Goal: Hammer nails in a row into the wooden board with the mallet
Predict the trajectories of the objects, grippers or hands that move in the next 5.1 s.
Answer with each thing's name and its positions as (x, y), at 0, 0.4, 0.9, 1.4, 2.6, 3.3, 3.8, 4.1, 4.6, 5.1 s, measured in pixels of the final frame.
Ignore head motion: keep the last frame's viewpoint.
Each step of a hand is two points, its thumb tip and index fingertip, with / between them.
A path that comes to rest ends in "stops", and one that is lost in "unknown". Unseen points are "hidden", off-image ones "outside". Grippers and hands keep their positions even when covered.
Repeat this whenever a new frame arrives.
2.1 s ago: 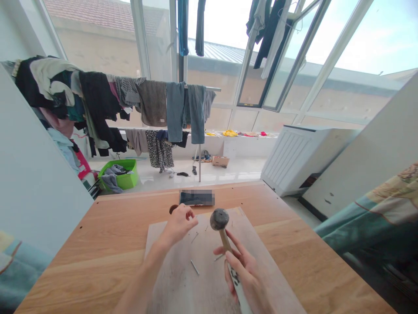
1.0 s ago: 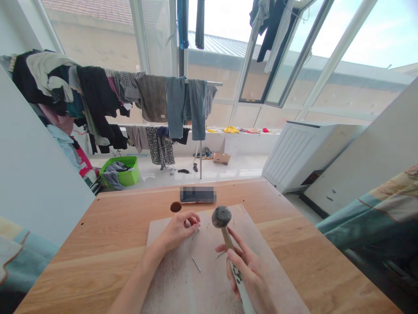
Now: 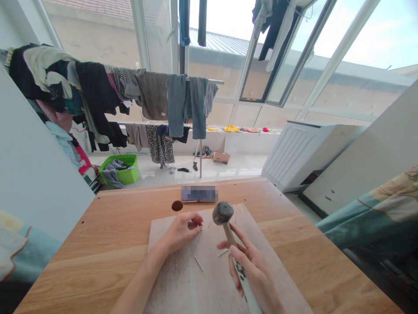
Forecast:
mallet with black head: (231, 238) (212, 244) (213, 244) (212, 245) (225, 238) (225, 239) (222, 240) (220, 241) (210, 245) (217, 239)
left hand: (201, 228)/(203, 226) (197, 230)/(203, 223) (200, 230)/(203, 227) (201, 230)/(203, 228) (184, 240)/(187, 243) (187, 223)/(190, 225) (190, 229)/(195, 231) (190, 229)/(194, 231) (191, 229)/(196, 226) (190, 240)/(194, 234)
right hand: (231, 243)/(226, 224) (214, 251)/(209, 231) (215, 254)/(208, 234) (217, 255)/(210, 236) (229, 246)/(223, 229) (228, 246)/(223, 229) (226, 246)/(220, 229) (224, 248)/(218, 230) (212, 251)/(206, 232) (220, 246)/(215, 228)

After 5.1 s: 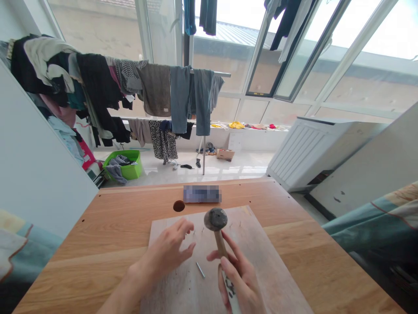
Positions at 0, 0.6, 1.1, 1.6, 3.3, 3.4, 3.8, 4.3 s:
mallet with black head: (221, 245) (226, 246) (219, 249) (190, 263) hidden (249, 277) (210, 277) (177, 277)
steel nail: (201, 270) (185, 232) (186, 234) hidden (186, 235) stops
steel nail: (226, 259) (226, 259) (226, 259) (226, 259) (173, 239) (171, 238) (174, 238) hidden
left hand: (191, 243)/(196, 237) (188, 234)/(194, 234) (184, 234)/(188, 235) (184, 236)/(190, 229) (178, 238)/(185, 238) (174, 235)/(179, 236) (174, 237)/(178, 235) (173, 238)/(178, 231)
right hand: (224, 254)/(218, 232) (229, 251)/(225, 230) (223, 254)/(219, 233) (198, 266)/(193, 241) unknown

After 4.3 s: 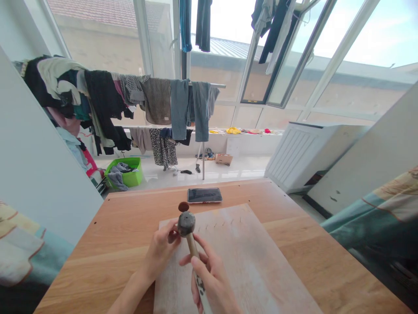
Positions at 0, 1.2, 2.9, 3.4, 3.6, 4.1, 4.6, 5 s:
mallet with black head: (193, 249) (340, 267) stops
pale wooden board: (221, 261) (258, 263) (322, 273) stops
smartphone: (204, 195) (204, 195) (217, 279) outside outside outside outside outside
left hand: (180, 235)/(185, 228) (218, 312)/(229, 281) (226, 312)/(199, 258) outside/(212, 311) outside/(210, 310) outside/(201, 309) (210, 311)/(203, 309) outside/(202, 309)
right hand: (192, 251)/(189, 234) (331, 298)/(319, 274) unknown

